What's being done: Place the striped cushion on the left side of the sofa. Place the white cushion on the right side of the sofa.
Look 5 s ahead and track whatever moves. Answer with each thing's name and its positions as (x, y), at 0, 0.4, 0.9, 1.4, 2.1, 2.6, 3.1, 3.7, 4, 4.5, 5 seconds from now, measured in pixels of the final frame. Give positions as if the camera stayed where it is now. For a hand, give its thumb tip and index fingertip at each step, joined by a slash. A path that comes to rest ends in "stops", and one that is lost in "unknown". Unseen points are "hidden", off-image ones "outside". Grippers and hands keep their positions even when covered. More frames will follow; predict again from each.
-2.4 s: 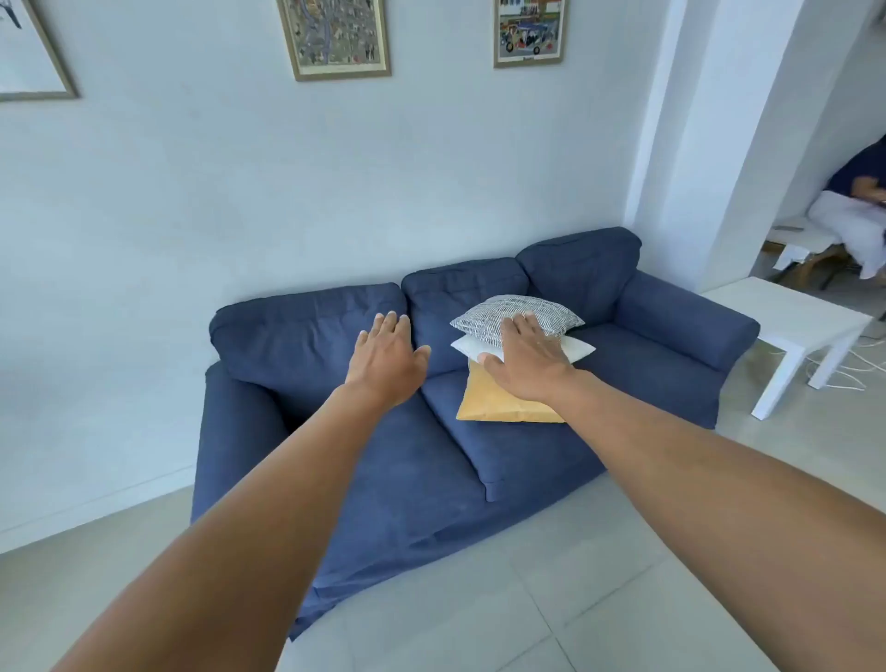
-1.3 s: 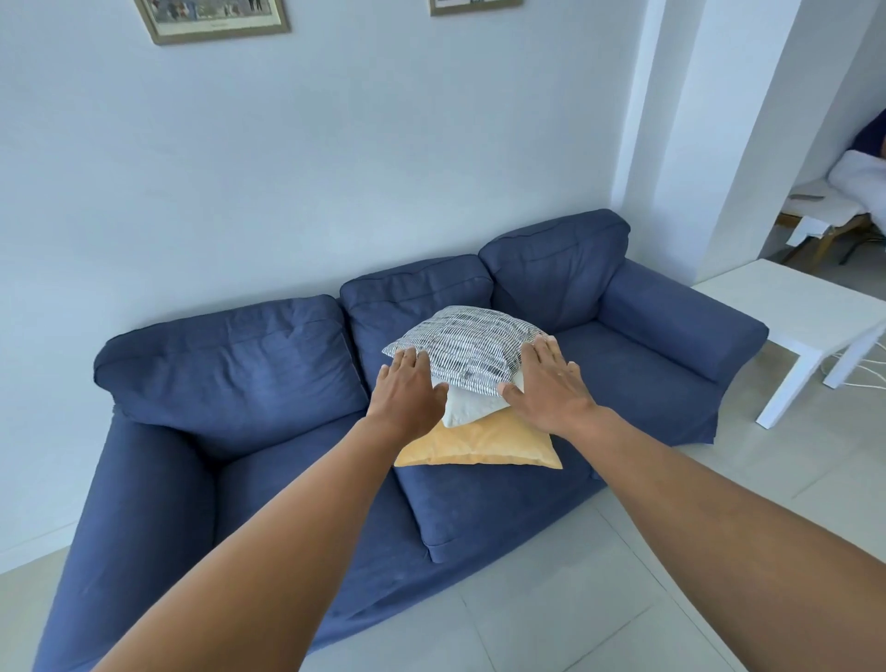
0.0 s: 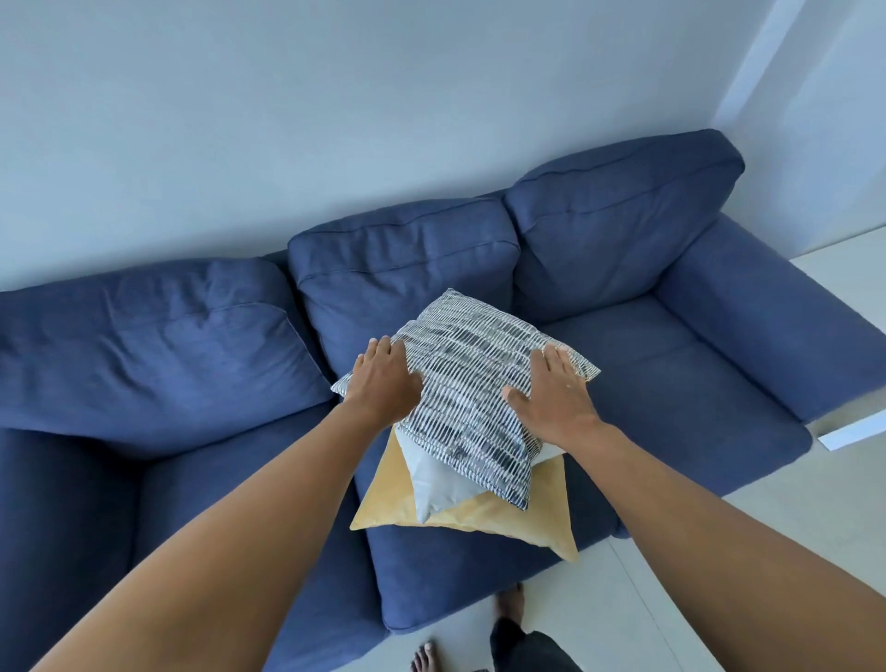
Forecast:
black and white striped cushion: (467, 388) (467, 388) (470, 390) (435, 357) (237, 440) (171, 482) (212, 450) (223, 424) (210, 430) stops
left hand: (413, 373)/(398, 367) (416, 361)/(399, 356) (419, 369)/(396, 380) (360, 352)/(353, 361) (99, 465)/(111, 477) (11, 485)/(36, 472) (72, 432)/(96, 439) (138, 439)/(129, 440) (134, 446)/(128, 441) (168, 456)/(167, 441) (262, 467)/(258, 442)
right hand: (509, 386)/(537, 350) (503, 385)/(534, 352) (509, 377)/(552, 384) (473, 292)/(500, 284) (256, 358)/(257, 356) (211, 419)/(208, 410) (246, 403)/(241, 407) (234, 398)/(248, 396) (225, 397)/(249, 388) (273, 409)/(301, 403) (375, 430)/(419, 406)

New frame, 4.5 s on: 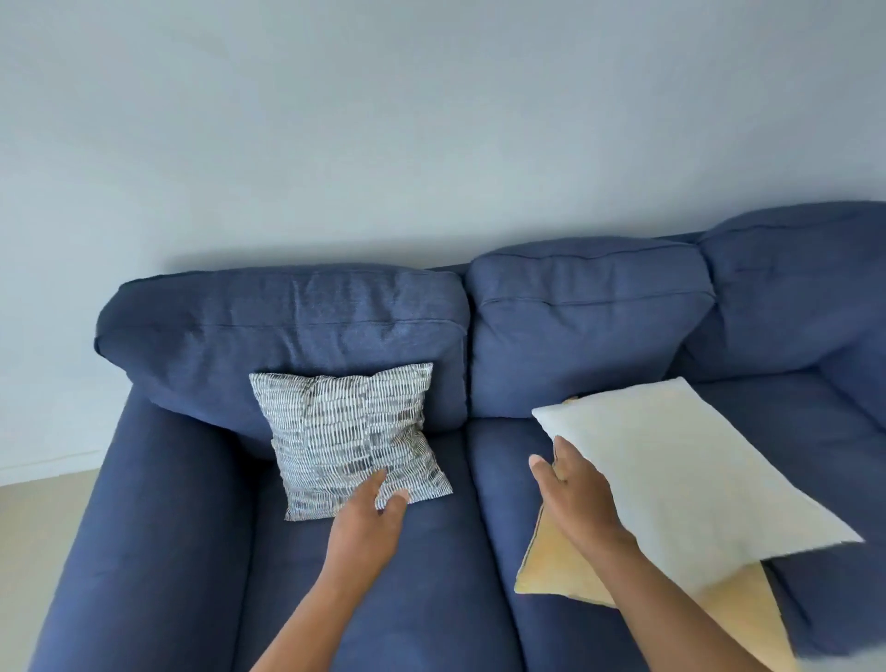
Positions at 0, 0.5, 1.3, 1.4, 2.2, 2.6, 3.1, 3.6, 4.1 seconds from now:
white cushion: (685, 478) (685, 478) (622, 499) (620, 505) (676, 477) (781, 437) outside (869, 372) (831, 345)
left hand: (406, 491)/(387, 468) (538, 532)/(504, 493) (622, 477)/(619, 493) (628, 468)/(618, 490) (702, 450)/(692, 452) (878, 411)/(852, 408) outside outside outside/(873, 335)
right hand: (539, 459)/(549, 453) (704, 518)/(731, 491) (754, 430)/(771, 437) (747, 427)/(754, 439) (878, 462)/(864, 452) outside outside outside outside

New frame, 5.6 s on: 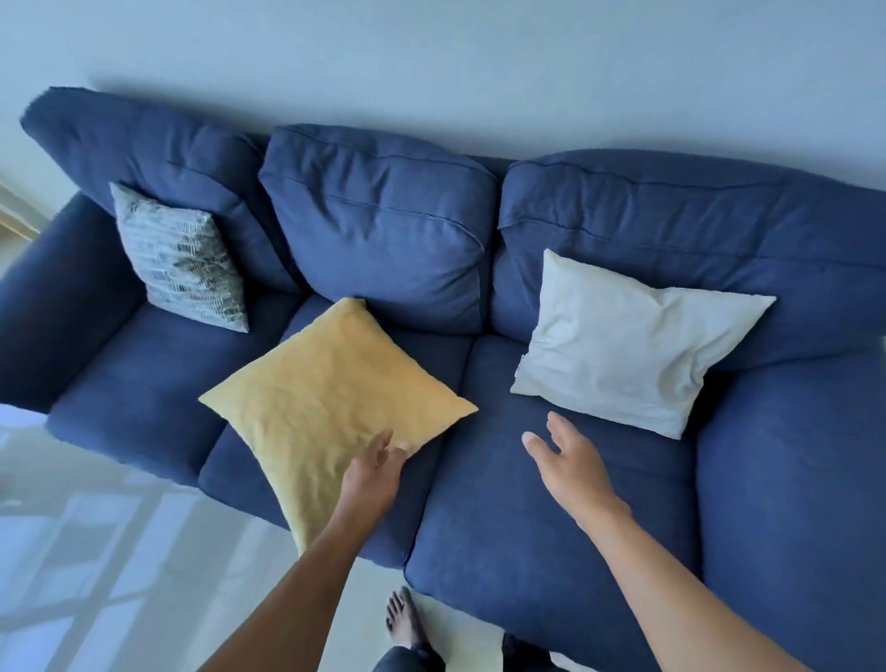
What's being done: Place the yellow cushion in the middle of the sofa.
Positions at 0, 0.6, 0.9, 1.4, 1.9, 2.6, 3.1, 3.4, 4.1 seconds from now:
yellow cushion: (332, 405) (332, 405) (332, 405) (332, 405) (329, 399) (305, 376) (332, 280) (342, 292) (342, 297)
left hand: (395, 446)/(385, 432) (169, 476)/(178, 458) (182, 424)/(187, 409) (222, 360)/(227, 352) (283, 326)/(277, 337) (243, 330)/(251, 339) (247, 297)/(266, 286) (268, 296)/(285, 288) (255, 314)/(262, 305)
right hand: (523, 433)/(543, 413) (301, 466)/(344, 447) (301, 436)/(344, 432) (338, 400)/(377, 414) (378, 400)/(381, 428) (341, 368)/(361, 374) (367, 303)/(382, 289) (372, 316)/(387, 305) (374, 329)/(393, 328)

